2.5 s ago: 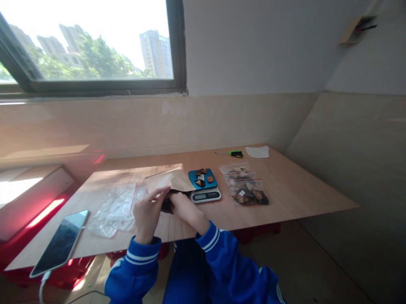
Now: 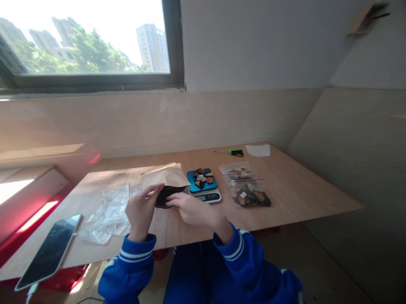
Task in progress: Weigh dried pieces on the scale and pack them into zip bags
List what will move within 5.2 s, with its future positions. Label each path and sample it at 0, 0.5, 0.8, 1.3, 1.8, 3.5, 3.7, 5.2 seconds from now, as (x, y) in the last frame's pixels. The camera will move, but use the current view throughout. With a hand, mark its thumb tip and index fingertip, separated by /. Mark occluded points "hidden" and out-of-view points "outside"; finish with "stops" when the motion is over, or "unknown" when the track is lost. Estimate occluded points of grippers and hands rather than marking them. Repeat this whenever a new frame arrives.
left hand: (159, 188)/(159, 184) (161, 196)/(164, 193) (160, 194)/(162, 191) (159, 191)/(159, 188) (154, 192)/(155, 189) (158, 196)/(159, 193) (157, 195)/(158, 191) (162, 201)/(164, 198)

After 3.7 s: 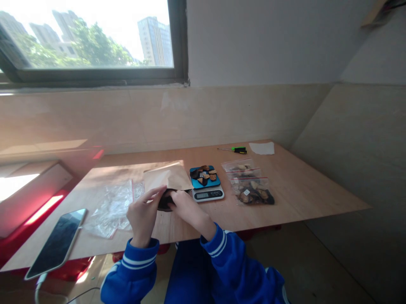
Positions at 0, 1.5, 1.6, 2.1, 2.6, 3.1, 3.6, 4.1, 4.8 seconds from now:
clear zip bag with red seal: (117, 205) (117, 205) (117, 205) (119, 203) (112, 200) (198, 187) (190, 196) (195, 207) (191, 199)
left hand: (161, 191)/(162, 187) (165, 197)/(167, 194) (161, 198)/(164, 194) (130, 206)/(127, 206) (127, 198)/(126, 197) (199, 220)/(207, 213) (199, 225)/(194, 210) (182, 221)/(185, 214) (180, 197)/(176, 192)

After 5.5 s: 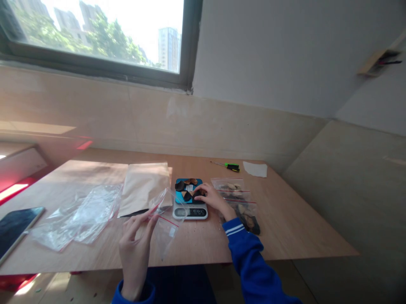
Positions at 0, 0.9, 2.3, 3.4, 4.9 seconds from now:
clear zip bag with red seal: (162, 226) (163, 227) (159, 234) (157, 238) (182, 245)
bunch of dark dried slices: (190, 190) (186, 188) (160, 238) (166, 236) (181, 246)
left hand: (157, 218)/(153, 210) (156, 210)/(154, 208) (149, 216)/(148, 209) (145, 214)/(148, 209) (157, 221)/(160, 221)
right hand: (195, 198)/(194, 193) (192, 185)/(189, 182) (180, 185)/(183, 175) (158, 211)/(149, 208) (217, 217)/(206, 226)

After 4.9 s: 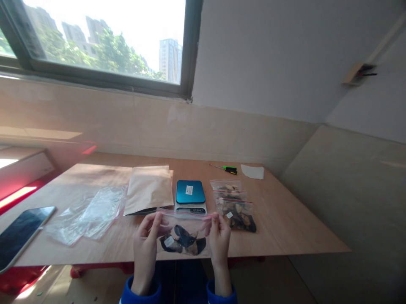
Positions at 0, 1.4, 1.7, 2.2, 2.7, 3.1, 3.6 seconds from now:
clear zip bag with red seal: (183, 236) (184, 231) (180, 228) (178, 232) (175, 234) (176, 236) (172, 240)
bunch of dark dried slices: (182, 241) (185, 233) (179, 228) (179, 235) (175, 235) (175, 238) (173, 243)
left hand: (161, 217)/(163, 217) (160, 219)/(161, 217) (159, 220)/(162, 217) (175, 227)/(178, 224) (168, 226)/(173, 224) (172, 226)/(173, 223) (165, 227)/(165, 227)
right hand: (215, 213)/(205, 222) (215, 214)/(211, 220) (207, 213)/(208, 203) (184, 221)/(180, 229) (176, 225)/(175, 226) (181, 222)/(179, 228) (175, 226)/(172, 235)

